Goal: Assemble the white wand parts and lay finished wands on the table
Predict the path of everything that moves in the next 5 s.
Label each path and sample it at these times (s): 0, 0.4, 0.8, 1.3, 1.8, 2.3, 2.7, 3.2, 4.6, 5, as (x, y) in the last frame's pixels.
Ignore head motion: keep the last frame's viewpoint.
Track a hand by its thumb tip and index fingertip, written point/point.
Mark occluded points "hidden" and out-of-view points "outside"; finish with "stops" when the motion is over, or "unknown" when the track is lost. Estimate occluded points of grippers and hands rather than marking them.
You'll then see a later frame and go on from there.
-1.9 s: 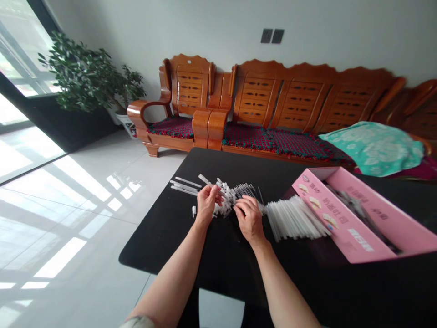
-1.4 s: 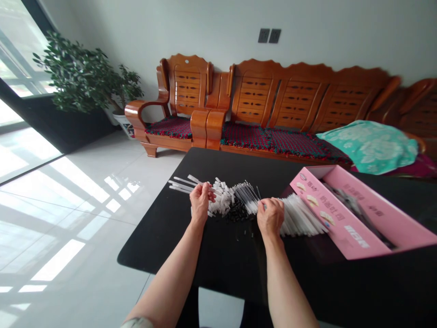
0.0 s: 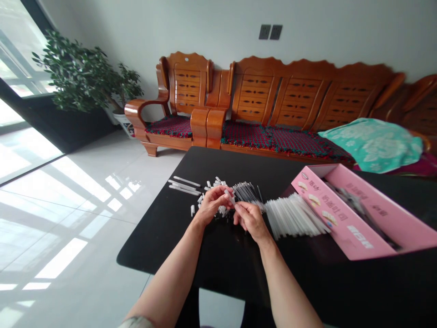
white wand tube: (233, 204) (233, 209) (247, 201) hidden hidden hidden hidden hidden hidden hidden
white wand tube: (183, 190) (183, 190) (183, 190) (183, 190) (183, 190) (180, 189) (179, 189) (173, 192) (217, 189) (215, 189)
left hand: (229, 194)/(232, 191) (217, 186)/(219, 189) (224, 190)/(224, 189) (226, 195)/(225, 195) (210, 187)/(210, 188) (192, 189)/(190, 192) (189, 190)/(187, 193) (181, 195)/(180, 188) (223, 187)/(225, 192) (222, 187)/(223, 194)
right hand: (236, 204)/(232, 212) (235, 207)/(230, 213) (248, 200)/(242, 197) (308, 209)/(308, 203) (274, 199)/(271, 195) (266, 199)/(263, 197) (266, 199)/(263, 197) (267, 199)/(264, 198) (234, 205)/(233, 207) (234, 206)/(231, 209)

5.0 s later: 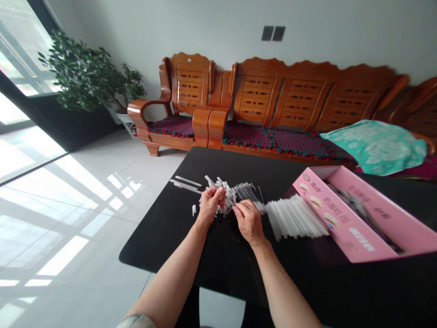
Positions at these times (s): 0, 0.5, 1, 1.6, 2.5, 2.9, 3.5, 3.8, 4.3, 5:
white wand tube: (218, 190) (218, 190) (218, 190) (219, 190) (218, 189) (218, 190) (216, 188) (207, 184) (215, 188) (202, 183)
left hand: (224, 188)/(225, 194) (224, 188)/(224, 194) (224, 188)/(224, 194) (224, 187)/(224, 194) (224, 188)/(224, 194) (224, 187)/(224, 194) (223, 187)/(223, 193) (215, 184)/(217, 190) (222, 186)/(223, 193) (211, 182)/(214, 186)
right hand: (236, 206)/(232, 209) (237, 206)/(232, 210) (235, 206)/(233, 209) (235, 206)/(234, 208) (234, 206)/(234, 206) (234, 206)/(233, 207) (236, 207)/(237, 207) (239, 206)/(239, 207) (237, 205)/(233, 205) (259, 203)/(256, 207)

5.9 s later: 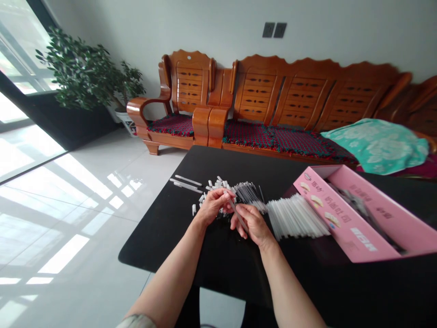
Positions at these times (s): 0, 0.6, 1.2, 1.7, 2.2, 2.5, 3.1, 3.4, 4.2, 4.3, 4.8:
white wand tube: (236, 212) (232, 202) (231, 201) (232, 202) (244, 199) (278, 196) (306, 208) hidden hidden hidden hidden
white wand tube: (188, 188) (188, 188) (188, 188) (188, 188) (188, 188) (188, 188) (188, 188) (188, 188) (184, 192) (183, 193) (245, 200)
left hand: (228, 192)/(233, 195) (225, 188)/(231, 196) (225, 187)/(229, 194) (227, 190)/(231, 197) (222, 187)/(224, 188) (228, 194)/(226, 194) (229, 195)/(226, 192) (197, 185)/(200, 183) (200, 192)/(203, 192) (200, 191)/(203, 190) (240, 200)/(244, 200)
right hand: (237, 205)/(231, 213) (234, 204)/(230, 209) (233, 205)/(230, 210) (235, 205)/(230, 212) (245, 202)/(240, 196) (280, 199)/(278, 196) (302, 206)/(304, 201) (279, 199)/(277, 195) (276, 199)/(275, 195) (276, 199)/(274, 195) (247, 202)/(242, 205)

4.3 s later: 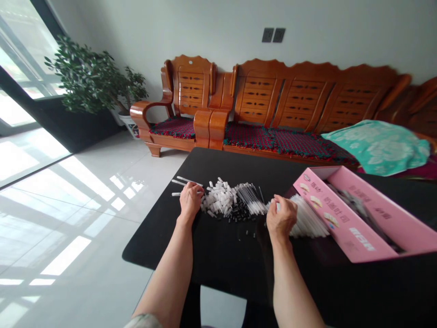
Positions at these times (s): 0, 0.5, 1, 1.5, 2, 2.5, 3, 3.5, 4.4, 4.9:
white wand tube: (185, 193) (243, 199) (231, 196) (220, 191) (220, 191) (220, 191) (220, 191) (220, 191) (219, 191) (211, 186)
left hand: (201, 192)/(204, 191) (240, 201)/(243, 201) (223, 186)/(226, 191) (223, 186)/(225, 191) (222, 186)/(224, 191) (222, 186)/(224, 192) (222, 186)/(224, 192) (222, 185)/(224, 192) (221, 185)/(223, 191) (214, 182)/(217, 188)
right hand: (275, 200)/(274, 196) (246, 203)/(242, 206) (244, 203)/(240, 202) (242, 204)/(238, 210) (239, 205)/(238, 209) (237, 206)/(236, 210) (238, 206)/(236, 211) (237, 206)/(237, 210) (238, 206)/(236, 211) (240, 206)/(240, 208)

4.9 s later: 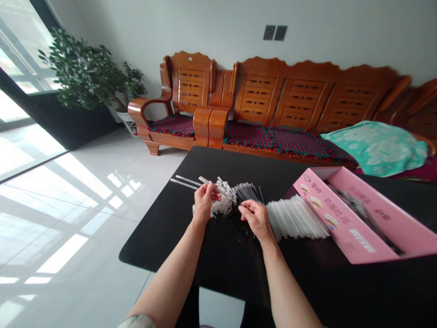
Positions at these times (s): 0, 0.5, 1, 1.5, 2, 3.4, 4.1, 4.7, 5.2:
white wand tube: (212, 186) (212, 186) (199, 184) (214, 185) (235, 202) (232, 204) (240, 207) (274, 198) (309, 209)
thin dark rod: (232, 200) (233, 198) (232, 196) (261, 196) hidden hidden hidden hidden hidden
left hand: (214, 182)/(217, 187) (214, 183)/(217, 187) (200, 180)/(205, 184) (218, 184)/(222, 186) (231, 193)/(235, 193) (230, 192)/(231, 195) (215, 183)/(217, 187) (227, 195)/(226, 194) (218, 189)/(219, 190)
right hand: (240, 207)/(240, 208) (242, 203)/(239, 202) (246, 204)/(243, 206) (261, 202)/(259, 204) (241, 206)/(238, 211) (238, 206)/(235, 215) (238, 207)/(235, 209) (276, 201)/(274, 198) (312, 213)/(315, 205)

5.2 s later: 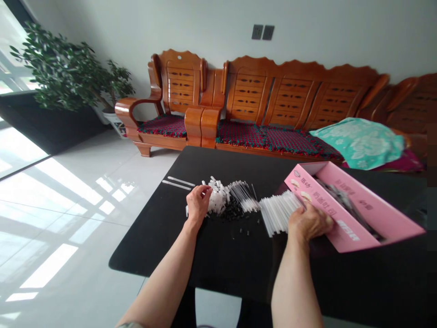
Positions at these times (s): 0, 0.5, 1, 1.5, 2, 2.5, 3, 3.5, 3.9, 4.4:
white wand tube: (176, 185) (176, 185) (172, 187) (167, 192) (185, 177) (220, 185) (211, 188) stops
left hand: (212, 189)/(212, 189) (184, 189)/(188, 184) (183, 193)/(182, 188) (180, 193)/(174, 185) (193, 188)/(190, 175) (224, 196)/(224, 182) (217, 186)/(221, 186) (217, 186)/(219, 190) stops
right hand: (303, 207)/(305, 200) (271, 197)/(270, 191) (269, 197)/(269, 192) (268, 197)/(268, 192) (254, 198)/(253, 194) (224, 207)/(224, 209) (232, 204)/(229, 201) stops

